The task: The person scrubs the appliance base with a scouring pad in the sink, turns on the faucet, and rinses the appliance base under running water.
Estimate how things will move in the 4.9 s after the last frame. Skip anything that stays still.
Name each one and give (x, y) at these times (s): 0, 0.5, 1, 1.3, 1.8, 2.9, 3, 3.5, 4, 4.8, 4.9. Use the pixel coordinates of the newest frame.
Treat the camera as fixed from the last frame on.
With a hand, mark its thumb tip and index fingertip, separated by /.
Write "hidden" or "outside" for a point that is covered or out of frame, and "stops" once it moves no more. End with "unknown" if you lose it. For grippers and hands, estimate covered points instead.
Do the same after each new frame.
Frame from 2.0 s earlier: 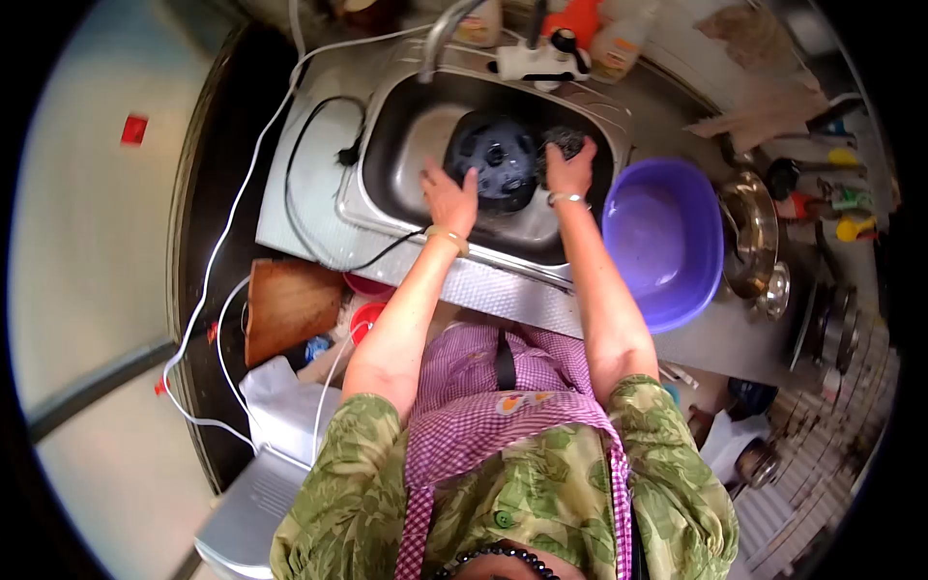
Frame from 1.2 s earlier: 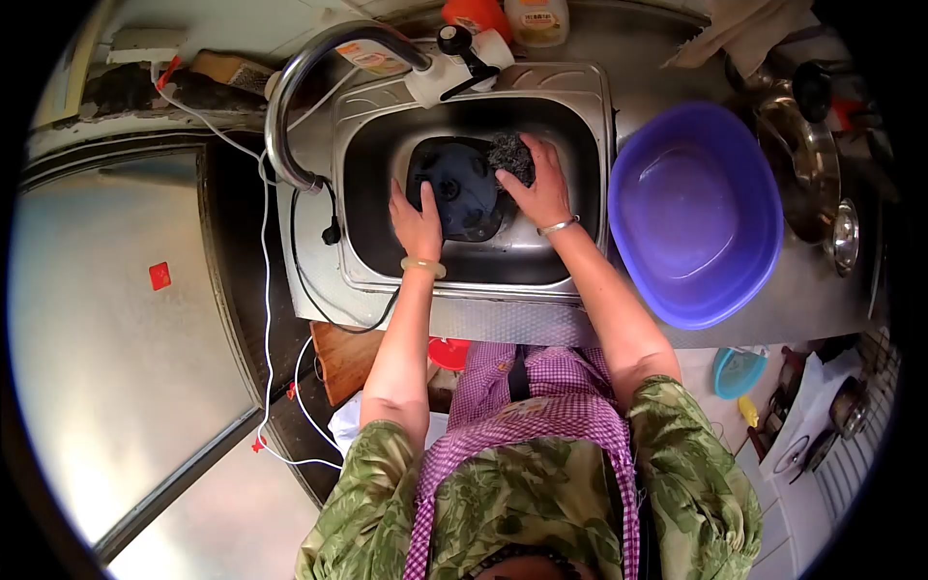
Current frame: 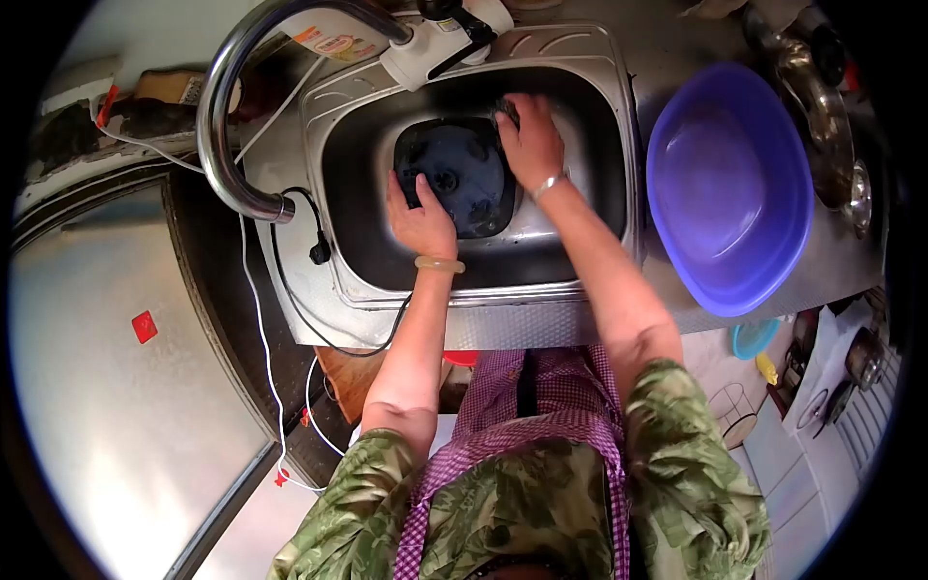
dark blue appliance base with power cord: (454, 177) (460, 184) (472, 201) (478, 202) (477, 203) (476, 199) (476, 199) (469, 192) (464, 193) (467, 201) (468, 203)
steel wool scouring pad: (506, 112) (479, 122) (531, 187) (490, 131) (531, 173) (528, 163) (515, 152) (494, 138) (467, 127) (414, 146) (410, 147)
left hand: (421, 175)/(392, 169) (426, 173)/(407, 153) (456, 181)/(446, 146) (456, 178)/(445, 144) (457, 182)/(449, 147) (458, 182)/(447, 143) (458, 185)/(441, 139) (474, 211)/(404, 186) (455, 214)/(407, 152) (411, 191)/(404, 178) (409, 193)/(401, 179)
right hand: (503, 120)/(510, 105) (475, 131)/(474, 114) (522, 196)/(525, 176) (486, 136)/(485, 117) (526, 181)/(529, 161) (518, 169)/(521, 143) (507, 165)/(507, 136) (490, 150)/(482, 134) (461, 134)/(455, 120) (418, 153)/(407, 149) (414, 153)/(404, 148)

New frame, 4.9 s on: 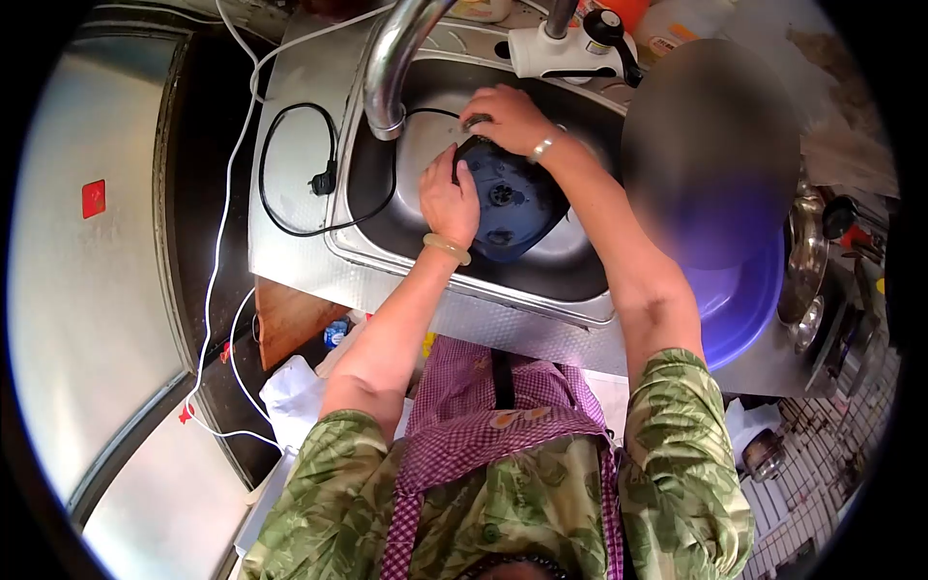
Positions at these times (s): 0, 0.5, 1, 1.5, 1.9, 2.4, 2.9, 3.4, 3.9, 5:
dark blue appliance base with power cord: (509, 197) (510, 193) (509, 189) (503, 184) (506, 180) (506, 178) (498, 189) (503, 189) (504, 188) (489, 178)
steel wool scouring pad: (477, 122) (543, 135) (566, 207) (549, 187) (565, 170) (572, 159) (543, 168) (537, 145) (537, 143) (557, 178)
right hand: (479, 129)/(471, 120) (533, 137)/(531, 124) (553, 226)/(560, 207) (547, 194)/(553, 174) (572, 166)/(583, 154) (563, 169)/(583, 146) (545, 168)/(547, 157) (536, 149)/(533, 130) (535, 146)/(530, 132) (553, 193)/(559, 170)

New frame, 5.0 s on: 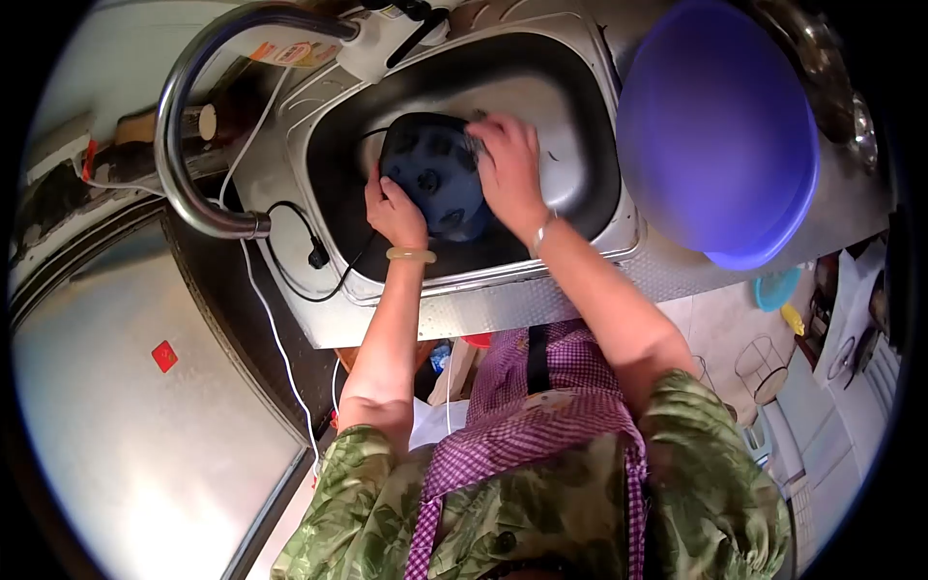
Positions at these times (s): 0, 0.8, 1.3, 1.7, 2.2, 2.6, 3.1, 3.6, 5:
dark blue appliance base with power cord: (435, 175) (436, 170) (428, 162) (425, 158) (418, 155) (424, 151) (420, 167) (418, 164) (420, 152)
steel wool scouring pad: (477, 139) (507, 134) (494, 109) (481, 100) (439, 90) (437, 81) (430, 150) (456, 103) (429, 182)
left hand: (385, 178)/(378, 163) (379, 179)/(371, 167) (379, 174)/(369, 165) (374, 179)/(367, 168) (371, 180)/(360, 175) (393, 183)/(384, 199) (376, 155)/(357, 150) (375, 158)/(358, 155) (389, 151)/(359, 153)
right hand: (484, 155)/(472, 131) (504, 143)/(513, 127) (491, 106)/(492, 93) (484, 95)/(479, 85) (445, 95)/(435, 80) (440, 89)/(428, 72) (443, 155)/(423, 140) (463, 117)/(447, 105) (439, 196)/(423, 187)

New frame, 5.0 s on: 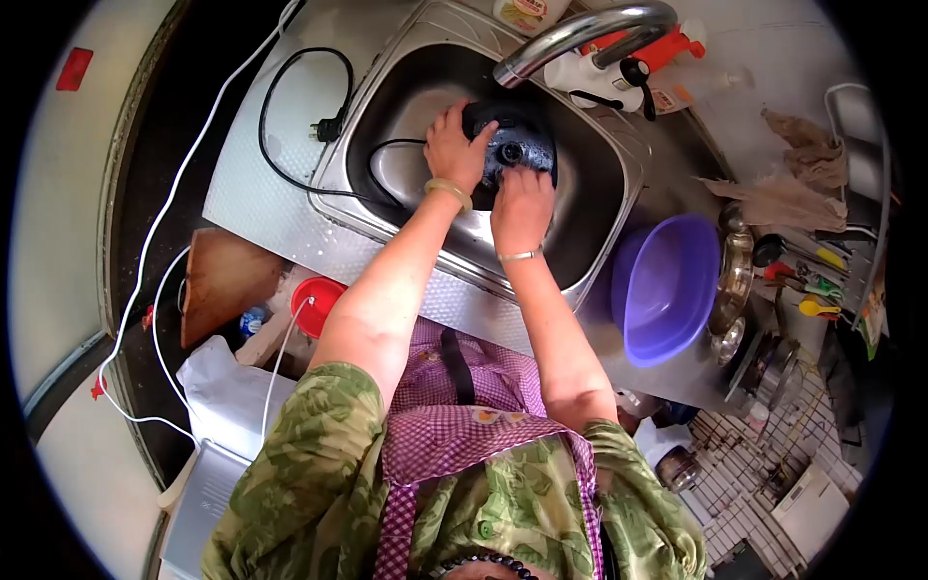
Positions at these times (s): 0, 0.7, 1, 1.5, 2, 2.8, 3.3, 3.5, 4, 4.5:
steel wool scouring pad: (513, 174) (532, 156) (521, 189) (515, 193) (575, 176) (544, 147) (541, 148) (535, 143) (543, 184) (566, 176)
right hand: (507, 188)/(505, 172) (534, 173)/(544, 158) (522, 197)/(522, 187) (519, 205)/(518, 191) (573, 170)/(580, 159) (543, 139)/(551, 129) (535, 139)/(537, 133) (533, 139)/(534, 130) (537, 200)/(537, 184) (567, 180)/(572, 169)

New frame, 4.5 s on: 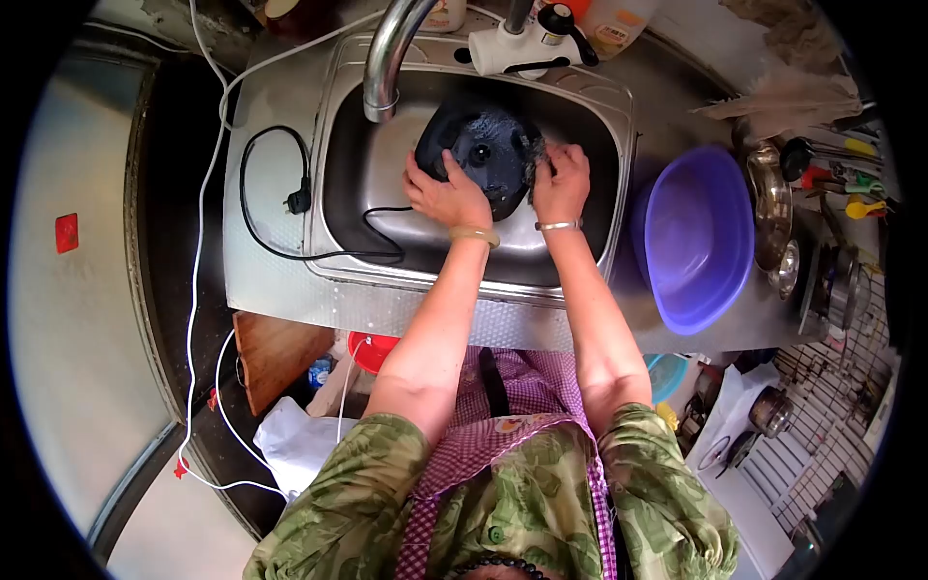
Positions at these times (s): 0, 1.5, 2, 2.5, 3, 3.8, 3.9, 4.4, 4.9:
dark blue appliance base with power cord: (480, 152) (507, 163) (468, 164) stops
steel wool scouring pad: (539, 159) (522, 178) (490, 173) (514, 183) (555, 187) (536, 190) (518, 206) (526, 172) (478, 175)
left hand: (445, 154)/(407, 156) (487, 130)/(452, 104) (429, 160)/(403, 146) (438, 158)/(411, 144) (439, 158)/(411, 142) (441, 160)/(412, 144) (444, 159)/(413, 142) (442, 164)/(412, 147) (435, 163)/(413, 146)
right hand: (542, 163)/(544, 150) (523, 189)/(525, 174) (499, 185)/(489, 169) (515, 191)/(514, 186) (554, 173)/(558, 160) (537, 179)/(534, 162) (527, 212)/(519, 195) (528, 194)/(522, 178) (487, 194)/(485, 190)

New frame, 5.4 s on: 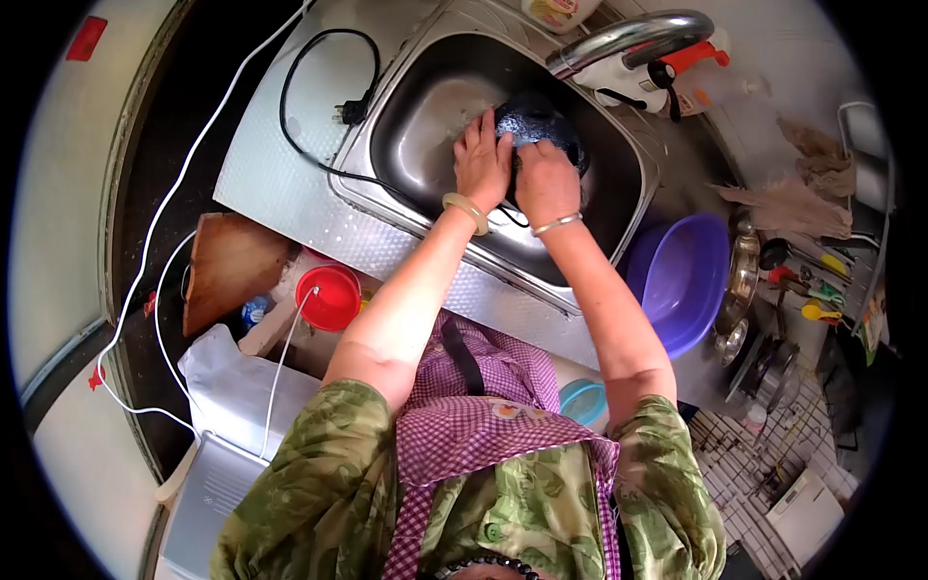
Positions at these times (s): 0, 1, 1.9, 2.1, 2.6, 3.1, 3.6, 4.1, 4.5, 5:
dark blue appliance base with power cord: (536, 138) (541, 155) (546, 154) (545, 155) (549, 154) (544, 155) (545, 146) (551, 155) (553, 156) (562, 176)
steel wool scouring pad: (548, 168) (561, 181) (545, 210) (539, 211) (546, 213) (584, 223) (594, 163) (604, 157) (593, 129) (597, 156)
left hand: (510, 138)/(488, 112) (512, 140)/(491, 115) (517, 144)/(488, 122) (517, 145)/(489, 123) (520, 145)/(490, 124) (516, 141)/(485, 118) (526, 140)/(505, 107) (527, 145)/(522, 109) (530, 148)/(534, 107) (541, 153)/(552, 120)
right hand: (524, 167)/(524, 162) (559, 189)/(561, 172) (544, 218)/(553, 203) (540, 220)/(550, 205) (544, 220)/(553, 207) (581, 221)/(593, 211) (595, 163)/(599, 151) (604, 157)/(609, 149) (595, 130)/(594, 125) (595, 162)/(596, 153)

